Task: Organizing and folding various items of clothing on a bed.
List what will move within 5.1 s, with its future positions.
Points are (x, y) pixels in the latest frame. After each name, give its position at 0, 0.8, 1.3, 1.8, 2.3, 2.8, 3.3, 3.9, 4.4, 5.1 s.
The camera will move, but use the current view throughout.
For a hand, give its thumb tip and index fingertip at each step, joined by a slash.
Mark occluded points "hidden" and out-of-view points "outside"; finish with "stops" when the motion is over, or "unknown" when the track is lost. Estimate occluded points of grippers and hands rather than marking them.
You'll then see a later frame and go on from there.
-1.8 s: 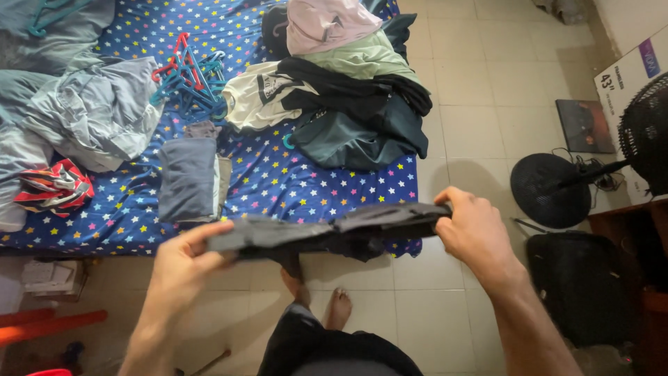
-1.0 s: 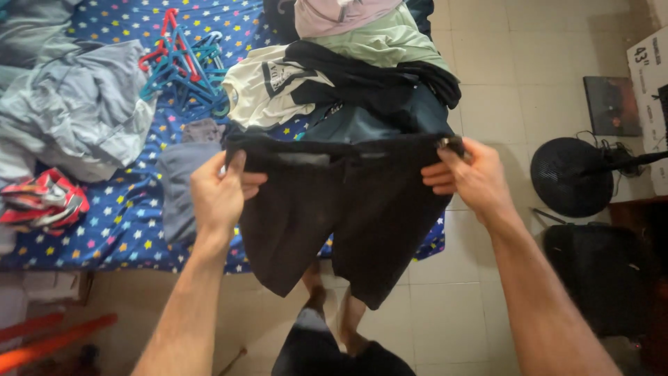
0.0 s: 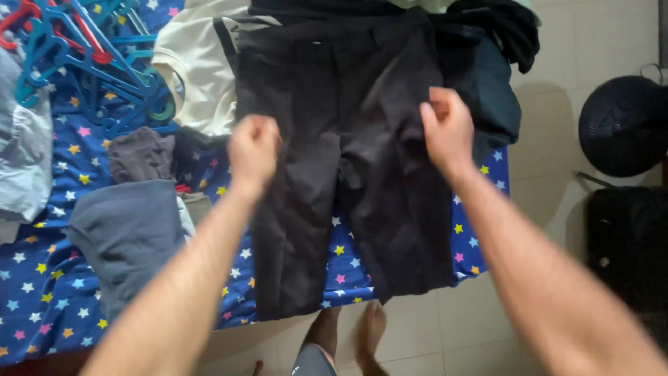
black trousers: (342, 162) (337, 161) (334, 171) (342, 177) (345, 179) (345, 175) (336, 170) (334, 169) (338, 168) (332, 174)
left hand: (272, 126)/(273, 127) (409, 314)/(396, 311) (415, 364)/(413, 370) outside outside outside outside (377, 253)/(374, 252) (353, 190)/(339, 168) (263, 281)/(246, 290)
right hand: (423, 110)/(430, 95) (436, 301)/(431, 293) (448, 375)/(441, 364) (454, 373)/(446, 369) outside outside (458, 371)/(454, 364) (436, 294)/(435, 289) (415, 203)/(423, 211) (421, 279)/(419, 277)

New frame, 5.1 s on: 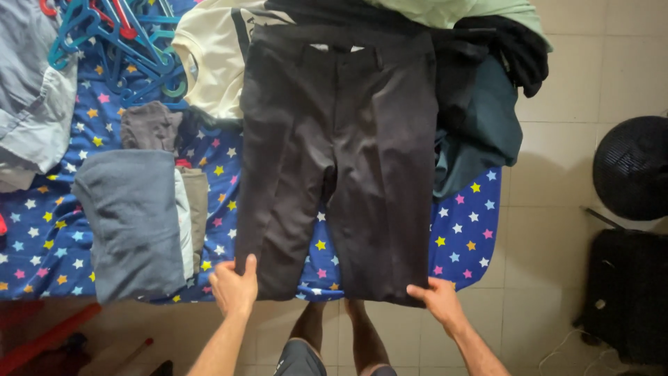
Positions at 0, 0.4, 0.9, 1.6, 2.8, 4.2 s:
black trousers: (338, 167) (340, 171) (349, 172) (358, 175) (361, 180) (360, 170)
left hand: (252, 261)/(234, 266) (240, 305)/(222, 299) (392, 370)/(392, 347) outside outside/(397, 368) (396, 317)/(384, 306)
right hand: (410, 289)/(409, 286) (412, 335)/(414, 330) (431, 352)/(419, 348) outside outside/(446, 357) (431, 317)/(429, 312)

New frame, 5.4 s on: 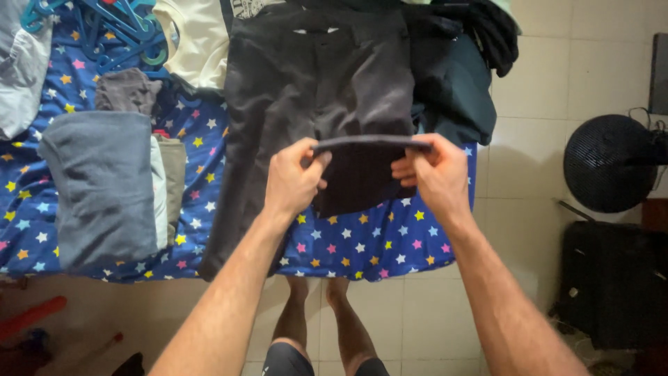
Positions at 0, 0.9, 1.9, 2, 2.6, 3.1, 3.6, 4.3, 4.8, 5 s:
black trousers: (318, 127) (320, 113) (312, 127) (314, 127) (293, 101) (268, 119) (268, 118) (266, 128) (262, 125) (265, 123)
left hand: (327, 156)/(327, 155) (312, 52)/(305, 60) (217, 128)/(214, 138) (208, 126)/(206, 138) (316, 97)/(326, 96) (258, 64)/(258, 74) (244, 66)/(256, 77) (238, 91)/(232, 100) (219, 144)/(211, 118) (223, 147)/(210, 123)
right hand: (412, 151)/(405, 146) (384, 32)/(391, 36) (385, 93)/(401, 93) (390, 94)/(404, 95) (360, 65)/(372, 58) (248, 167)/(266, 130) (259, 156)/(253, 133) (252, 155)/(252, 153) (238, 78)/(237, 37) (240, 76)/(237, 36)

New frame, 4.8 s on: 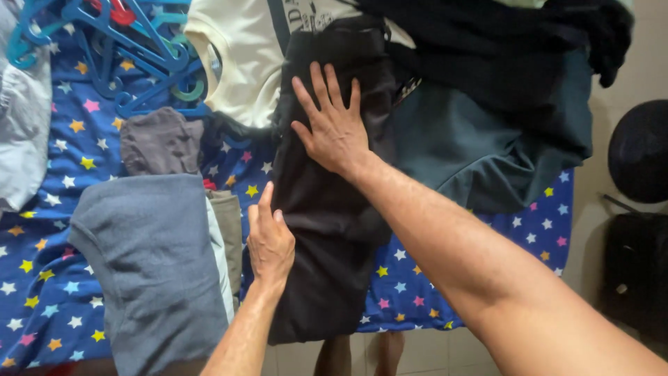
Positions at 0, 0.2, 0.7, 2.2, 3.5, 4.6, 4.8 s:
black trousers: (329, 183) (331, 179) (325, 184) (335, 237) (332, 208) (342, 226) (350, 241)
left hand: (279, 212)/(267, 183) (283, 214)/(266, 188) (285, 315)/(264, 312) outside (292, 330)/(277, 334) outside/(274, 369) outside
right hand: (295, 127)/(296, 79) (297, 125)/(297, 79) (358, 276)/(373, 273) outside (332, 332)/(343, 336) outside/(365, 360) outside

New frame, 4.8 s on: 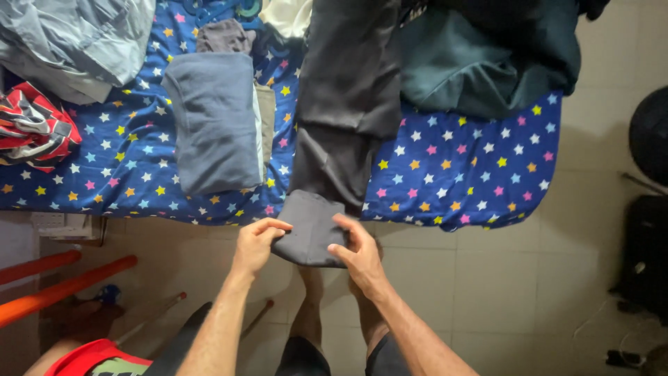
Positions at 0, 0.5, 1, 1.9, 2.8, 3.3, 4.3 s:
black trousers: (342, 110) (345, 84) (340, 66) (342, 55) (339, 39) (336, 20) outside
left hand: (281, 232)/(288, 226) (277, 204)/(292, 176) (300, 149)/(289, 143) (294, 116)/(293, 97) (330, 39)/(329, 42) (324, 36)/(334, 31) (320, 23)/(335, 2)
right hand: (330, 249)/(340, 215) (343, 212)/(332, 193) (339, 149)/(345, 144) (332, 141)/(340, 140) (329, 114)/(332, 105) (322, 80)/(321, 76) (283, 17)/(288, 18)

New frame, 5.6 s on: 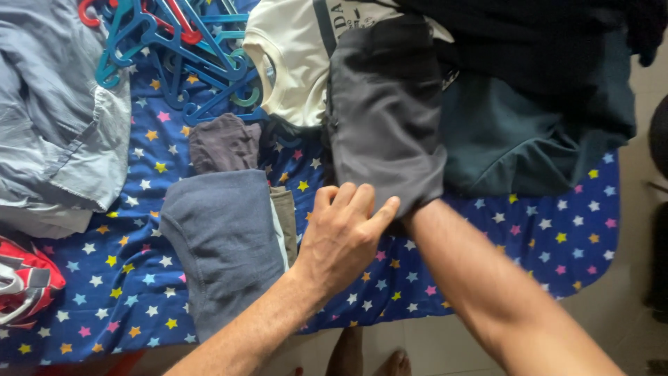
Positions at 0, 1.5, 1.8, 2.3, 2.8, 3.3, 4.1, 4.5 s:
black trousers: (384, 117) (399, 150) (388, 142) (389, 145) (384, 144) (379, 151) stops
left hand: (375, 222)/(395, 200) (356, 248)/(357, 236) (337, 241)/(326, 232) (330, 237)/(324, 233) (334, 227)/(334, 229) (327, 235)/(316, 226) (414, 257)/(397, 214) (359, 189)/(330, 178)
right hand: (349, 204)/(350, 197) (449, 232)/(447, 210) (422, 239)/(432, 244) (427, 239)/(434, 242) (428, 222)/(425, 230) (437, 240)/(429, 248) (402, 217)/(404, 186) (418, 154)/(446, 136)

